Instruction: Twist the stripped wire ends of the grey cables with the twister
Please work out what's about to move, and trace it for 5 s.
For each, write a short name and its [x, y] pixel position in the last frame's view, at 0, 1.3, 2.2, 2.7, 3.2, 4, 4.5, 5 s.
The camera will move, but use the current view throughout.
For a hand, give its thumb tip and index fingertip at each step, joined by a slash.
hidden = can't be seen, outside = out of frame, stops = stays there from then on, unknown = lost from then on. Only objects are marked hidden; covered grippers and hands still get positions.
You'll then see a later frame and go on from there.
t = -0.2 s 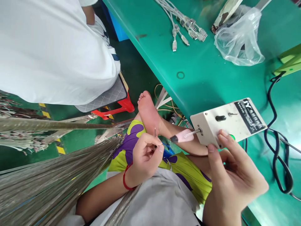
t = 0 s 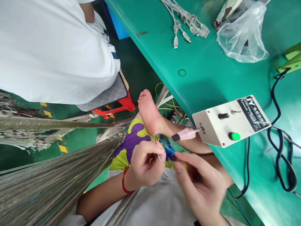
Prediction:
grey cable with stripped wires: [157, 149] [171, 165] [168, 152] [156, 143] [159, 139] [164, 138] [161, 139] [156, 145]
left hand: [166, 153]/[164, 154] [174, 168]/[175, 176] [171, 155]/[170, 153] [164, 146]/[161, 147] [167, 142]/[164, 143] [171, 143]/[169, 143] [169, 143]/[167, 144] [162, 149]/[162, 151]

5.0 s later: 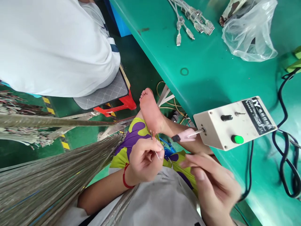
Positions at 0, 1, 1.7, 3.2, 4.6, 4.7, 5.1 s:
grey cable with stripped wires: [155, 147] [158, 145] [160, 143] [159, 154] [174, 161] [174, 161] [162, 151]
left hand: [162, 151]/[161, 153] [167, 150]/[164, 152] [169, 147]/[165, 147] [165, 161]/[167, 162] [176, 168]/[180, 172] [176, 167]/[179, 173] [166, 151]/[168, 153]
right hand: [191, 171]/[191, 159] [196, 137]/[180, 146] [203, 133]/[183, 128] [184, 167]/[183, 159] [184, 148]/[181, 158] [190, 141]/[180, 153] [198, 130]/[181, 129]

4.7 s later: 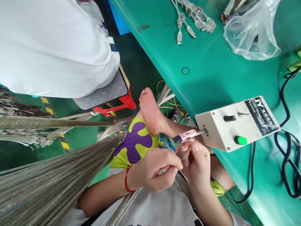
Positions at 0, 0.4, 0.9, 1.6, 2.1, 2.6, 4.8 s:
grey cable with stripped wires: [176, 162] [163, 151] [162, 139] [166, 140] [163, 142] [156, 145] [150, 143]
left hand: [178, 168]/[181, 174] [168, 151]/[170, 154] [168, 142]/[169, 141] [172, 144]/[172, 144] [170, 145]/[171, 145] [162, 147]/[163, 146] [155, 146]/[155, 146]
right hand: [192, 141]/[181, 154] [200, 130]/[182, 128] stops

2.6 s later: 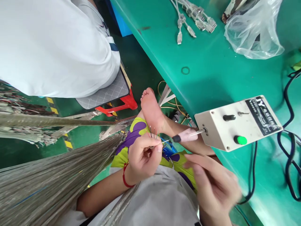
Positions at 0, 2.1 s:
grey cable with stripped wires: [154, 144] [148, 142]
left hand: [161, 145]/[161, 145] [153, 144]/[153, 144]

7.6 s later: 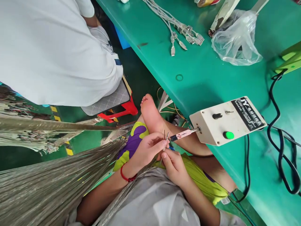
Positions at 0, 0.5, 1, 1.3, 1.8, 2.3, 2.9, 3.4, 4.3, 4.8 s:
grey cable with stripped wires: [165, 144] [169, 156] [166, 152] [162, 148] [163, 150] [165, 154] [161, 148] [156, 142] [161, 142] [160, 141]
left hand: [168, 141]/[166, 145] [172, 158]/[168, 165] [170, 154]/[170, 154] [166, 149]/[166, 150] [167, 151]/[166, 153] [169, 156]/[168, 155] [165, 149]/[164, 150] [162, 141]/[159, 144] [168, 139]/[163, 145] [166, 140]/[160, 143]
right hand: [161, 152]/[158, 164] [172, 156]/[171, 156] [174, 150]/[172, 151] [171, 147]/[169, 149] [171, 154]/[169, 149] [173, 156]/[171, 154] [170, 148]/[170, 147] [190, 136]/[173, 148] [189, 134]/[173, 130] [238, 157]/[226, 140]

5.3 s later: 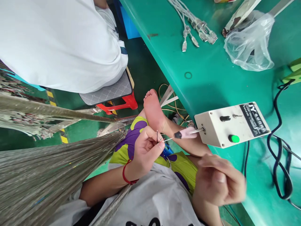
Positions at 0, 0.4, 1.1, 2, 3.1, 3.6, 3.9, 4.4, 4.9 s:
grey cable with stripped wires: [158, 142] [165, 154] [163, 158] [158, 139] [161, 139] [160, 140] [156, 140] [164, 150] [163, 148]
left hand: [163, 142]/[156, 145] [172, 156]/[165, 157] [173, 161]/[166, 161] [168, 139]/[163, 142] [171, 139]/[167, 142] [171, 139]/[165, 143] [164, 139]/[161, 143] [170, 151]/[171, 153] [170, 150]/[169, 151]
right hand: [215, 167]/[204, 154] [173, 150]/[170, 152] [176, 141]/[173, 146] [194, 130]/[183, 127] [207, 162]/[204, 149] [230, 151]/[236, 146] [226, 159]/[226, 154] [176, 148]/[174, 148] [176, 144]/[174, 147]

